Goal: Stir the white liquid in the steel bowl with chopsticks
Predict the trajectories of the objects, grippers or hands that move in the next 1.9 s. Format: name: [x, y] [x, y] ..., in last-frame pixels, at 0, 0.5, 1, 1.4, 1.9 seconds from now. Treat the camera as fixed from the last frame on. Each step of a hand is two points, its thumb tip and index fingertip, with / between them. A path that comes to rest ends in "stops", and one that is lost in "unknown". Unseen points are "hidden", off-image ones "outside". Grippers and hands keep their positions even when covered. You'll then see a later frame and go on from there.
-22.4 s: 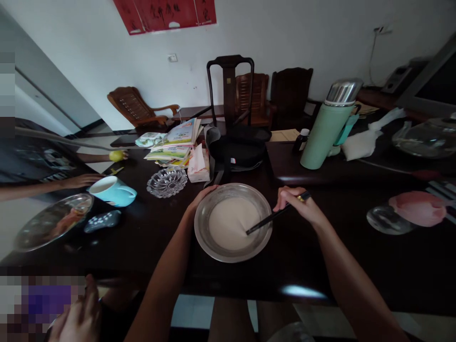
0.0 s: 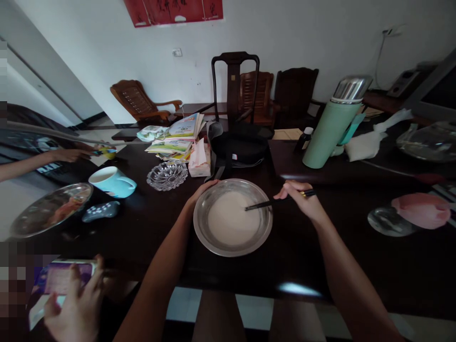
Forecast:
pair of black chopsticks: [279, 200] [272, 200] [262, 203] [256, 212] [259, 214]
right hand: [284, 186]/[282, 200] [276, 189]/[274, 200] [265, 199]/[262, 203] [263, 203]/[262, 212] [265, 201]/[266, 212]

